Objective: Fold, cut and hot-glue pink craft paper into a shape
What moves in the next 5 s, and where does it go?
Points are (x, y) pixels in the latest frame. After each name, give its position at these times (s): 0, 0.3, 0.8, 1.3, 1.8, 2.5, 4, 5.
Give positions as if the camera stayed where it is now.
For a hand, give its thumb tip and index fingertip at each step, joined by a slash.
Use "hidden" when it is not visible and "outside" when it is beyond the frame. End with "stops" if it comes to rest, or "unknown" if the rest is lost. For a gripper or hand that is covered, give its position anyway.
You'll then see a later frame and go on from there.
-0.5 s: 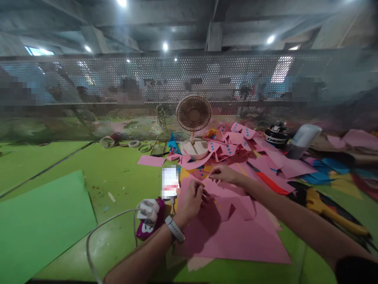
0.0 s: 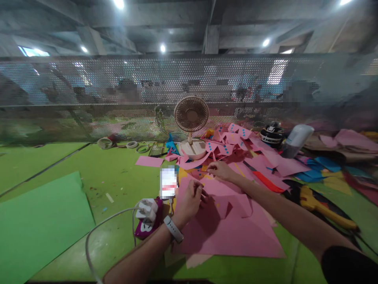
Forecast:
folded pink paper piece: (228, 206) (228, 206) (228, 206) (228, 206) (216, 210) (216, 209) (219, 211) (218, 208)
small yellow paper strip: (204, 192) (207, 192) (213, 194) (209, 200) hidden hidden hidden hidden
left hand: (203, 186)/(202, 188) (206, 188)/(205, 191) (212, 193)/(210, 196) (212, 194)/(209, 197) (207, 230)/(216, 221) (214, 235)/(219, 221) (213, 235)/(220, 217) (212, 234)/(220, 218)
right hand: (207, 172)/(209, 174) (210, 186)/(210, 188) (213, 194)/(216, 194) (239, 190)/(237, 191) (226, 209)/(221, 209) (221, 204)/(220, 206) (227, 221)/(222, 206) (226, 208)/(221, 203)

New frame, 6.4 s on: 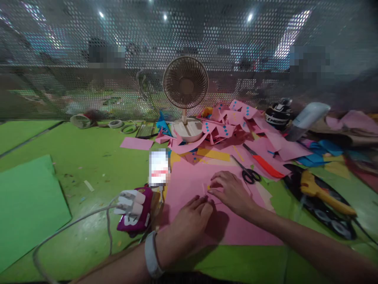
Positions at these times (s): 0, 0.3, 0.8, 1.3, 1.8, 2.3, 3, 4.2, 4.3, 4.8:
left hand: (209, 226)/(215, 209) (209, 224)/(215, 209) (205, 222)/(214, 208) (206, 223)/(215, 208) (208, 224)/(215, 208) (204, 223)/(215, 208) (208, 226)/(215, 208) (206, 219)/(216, 209) (206, 214)/(216, 206) (206, 212)/(215, 201)
right hand: (209, 190)/(211, 188) (210, 190)/(211, 191) (211, 190)/(211, 190) (214, 189)/(214, 190) (214, 189)/(213, 189) (214, 189)/(212, 188) (214, 190)/(212, 189) (214, 188)/(212, 189) (214, 188)/(212, 189) (218, 190)/(211, 184)

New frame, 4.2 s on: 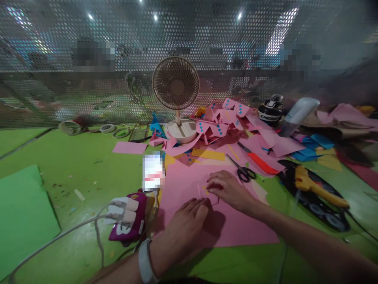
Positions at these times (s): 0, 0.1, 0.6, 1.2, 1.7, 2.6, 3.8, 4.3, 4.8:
folded pink paper piece: (208, 193) (208, 194) (208, 194) (209, 193) (209, 193) (209, 194) (223, 197) stops
left hand: (202, 222)/(212, 211) (202, 217)/(211, 208) (202, 215)/(211, 203) (202, 218)/(209, 206) (202, 217)/(209, 207) (203, 216)/(209, 208) (199, 213)/(209, 207) (198, 205)/(204, 205) (201, 203)/(202, 205)
right hand: (210, 190)/(208, 190) (209, 190)/(207, 190) (213, 191)/(207, 186) (211, 191)/(206, 183) (207, 189)/(206, 183) (207, 190)/(205, 183) (216, 167)/(212, 163) (301, 174)/(291, 169) unknown

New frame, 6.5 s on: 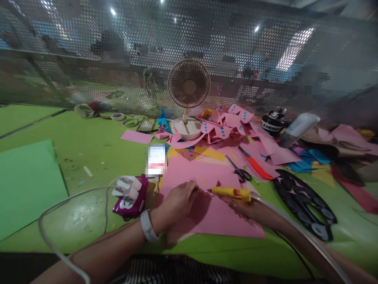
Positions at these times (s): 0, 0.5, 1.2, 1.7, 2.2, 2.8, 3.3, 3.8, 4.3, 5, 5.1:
yellow hot glue gun: (234, 194) (237, 192) (230, 194) (300, 194) (300, 198) (304, 199) stops
small yellow paper strip: (201, 190) (199, 189) (199, 188) (200, 188) (201, 187) (203, 189) (204, 190) (202, 189) (203, 191) (207, 186) (211, 185)
right hand: (229, 203)/(231, 209) (229, 202)/(229, 207) (223, 204)/(223, 205) (289, 199)/(293, 197) (302, 204)/(306, 193) (207, 192)/(204, 193) (207, 192)/(204, 194) (206, 192)/(204, 193) (205, 194)/(203, 195) (210, 189)/(209, 190) (215, 188)/(212, 188)

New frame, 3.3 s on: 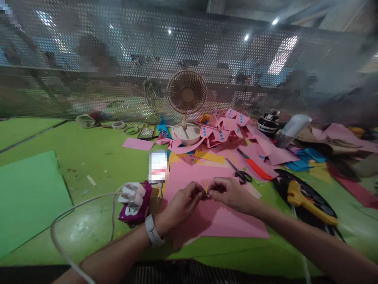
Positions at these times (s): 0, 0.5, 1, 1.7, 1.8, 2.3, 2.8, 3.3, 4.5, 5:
small yellow paper strip: (207, 192) (206, 192) (206, 193) (210, 188) (214, 187) (212, 190) (211, 190) (209, 188) stops
left hand: (204, 193)/(204, 195) (200, 194)/(200, 196) (200, 197)/(202, 199) (198, 201)/(199, 201) (200, 202)/(201, 201) (204, 209)/(204, 207) (202, 207)/(207, 202) (205, 209)/(207, 202) (211, 211)/(209, 203) (211, 211)/(209, 202)
right hand: (210, 194)/(208, 196) (209, 194)/(208, 195) (208, 196)/(207, 197) (213, 191)/(212, 193) (217, 190)/(215, 190) (220, 195)/(214, 194) (219, 194)/(214, 194) (217, 195)/(217, 196) (215, 195)/(218, 199) (218, 195)/(218, 199)

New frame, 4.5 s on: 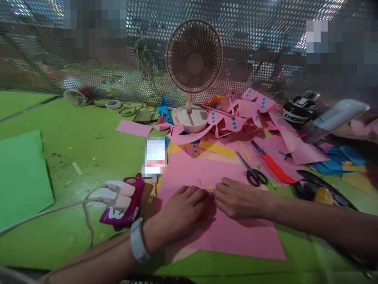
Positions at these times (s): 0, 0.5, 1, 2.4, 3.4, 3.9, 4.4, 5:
folded pink paper piece: (209, 186) (209, 187) (209, 189) (212, 190) (214, 191) (215, 192) (216, 191) (218, 191)
right hand: (219, 199)/(223, 203) (223, 199)/(223, 202) (221, 200)/(223, 206) (223, 200)/(215, 194) (225, 200)/(214, 194) (225, 202)/(214, 195) (225, 201)/(213, 195) (226, 203)/(216, 199)

